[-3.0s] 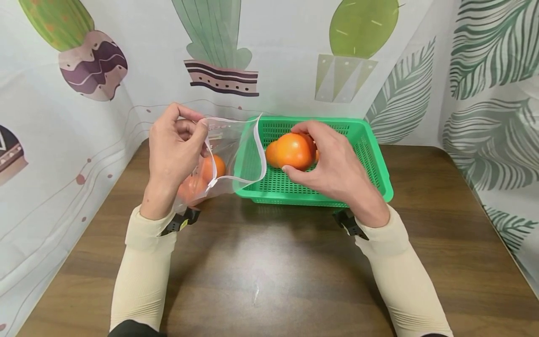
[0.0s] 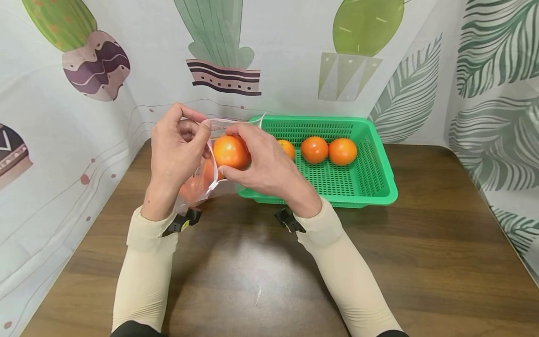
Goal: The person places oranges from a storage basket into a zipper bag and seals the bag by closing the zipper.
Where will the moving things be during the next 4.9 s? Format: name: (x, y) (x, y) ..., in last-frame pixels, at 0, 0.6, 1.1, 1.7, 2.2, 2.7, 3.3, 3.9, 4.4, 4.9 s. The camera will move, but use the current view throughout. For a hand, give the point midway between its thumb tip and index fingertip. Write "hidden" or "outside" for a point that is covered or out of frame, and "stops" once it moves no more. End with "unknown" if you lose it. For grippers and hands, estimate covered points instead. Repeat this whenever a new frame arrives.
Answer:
clear zipper bag: (211, 165) (211, 166) (212, 166) (220, 163) (224, 162) stops
round orange fruit: (232, 153) (231, 157) (232, 162) (221, 177) stops
right hand: (225, 153) (223, 156) (222, 164) (232, 156) (246, 153) (269, 147) (291, 146) (302, 151) (318, 153) (333, 151)

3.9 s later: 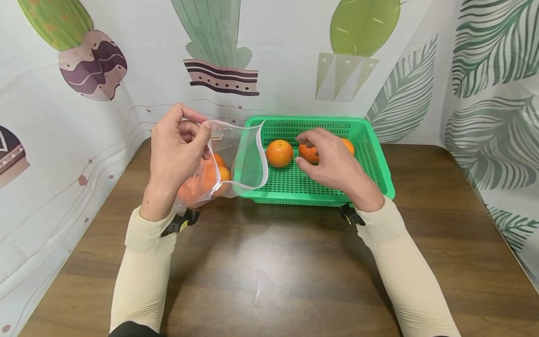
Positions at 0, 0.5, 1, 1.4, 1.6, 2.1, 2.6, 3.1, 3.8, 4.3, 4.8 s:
round orange fruit: (344, 148) (344, 148) (344, 148) (344, 148) (344, 148) (339, 155) (339, 158) (335, 169) (333, 175) (332, 171) (332, 169)
right hand: (300, 151) (315, 153) (330, 151) (335, 152) (335, 156) (340, 157) (339, 163) (337, 170) (333, 175) (333, 172) (333, 170)

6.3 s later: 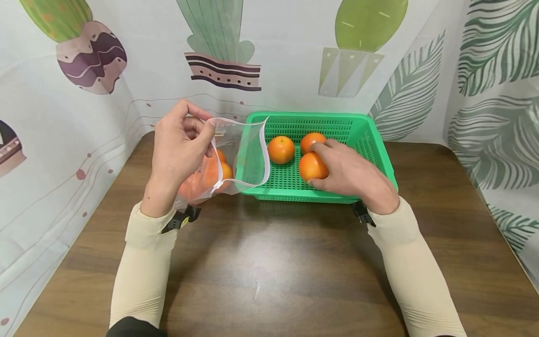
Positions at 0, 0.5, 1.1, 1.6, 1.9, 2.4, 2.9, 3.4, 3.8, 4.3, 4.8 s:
clear zipper bag: (226, 159) (226, 159) (226, 159) (225, 159) (225, 158) (220, 160) (214, 160) (213, 160) (213, 160) (218, 160) (223, 159)
round orange fruit: (314, 168) (309, 165) (297, 158) (285, 151) (276, 144) (250, 146) (238, 151) (234, 152) (232, 153) (218, 147) (218, 147)
right hand: (314, 169) (307, 167) (294, 159) (282, 152) (272, 144) (246, 148) (235, 153) (230, 155) (228, 155) (239, 143) (259, 135)

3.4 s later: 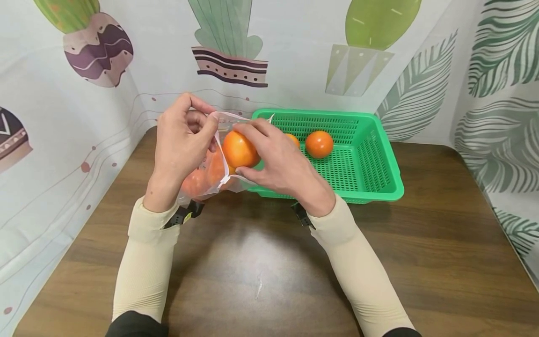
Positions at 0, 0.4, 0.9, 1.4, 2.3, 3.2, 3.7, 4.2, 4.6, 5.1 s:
round orange fruit: (242, 149) (240, 150) (227, 144) stops
right hand: (236, 152) (234, 151) (246, 140) (267, 132) (296, 117) (322, 111) (321, 118) (316, 127) (316, 137) (316, 150)

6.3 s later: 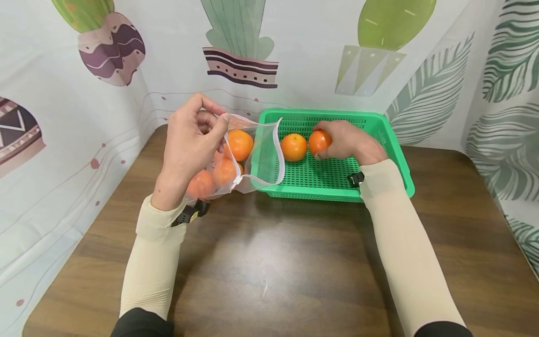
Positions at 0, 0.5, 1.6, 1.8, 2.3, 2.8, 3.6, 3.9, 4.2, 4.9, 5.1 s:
clear zipper bag: (238, 156) (238, 156) (238, 158) (239, 157) (239, 158) (238, 158) (237, 158) (237, 159) (235, 159) (228, 159) (227, 159)
round orange fruit: (322, 142) (322, 135) (321, 124) (322, 122) (317, 125) (306, 131) (287, 140) (277, 143) (269, 147) (253, 150) (248, 150)
right hand: (318, 143) (319, 132) (317, 122) (318, 122) (312, 125) (301, 131) (281, 143) (272, 146) (262, 150) (246, 151) (240, 149)

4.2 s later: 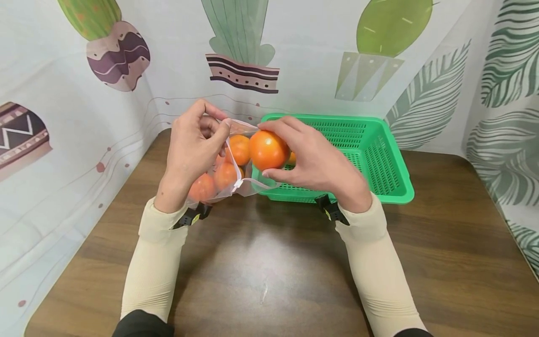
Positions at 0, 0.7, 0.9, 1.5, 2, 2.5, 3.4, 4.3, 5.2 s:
round orange fruit: (269, 150) (254, 153) (249, 153) (244, 153) (234, 179) stops
right hand: (262, 153) (247, 154) (241, 153) (231, 150) (230, 148) (252, 147) (276, 131) (291, 123) (305, 108)

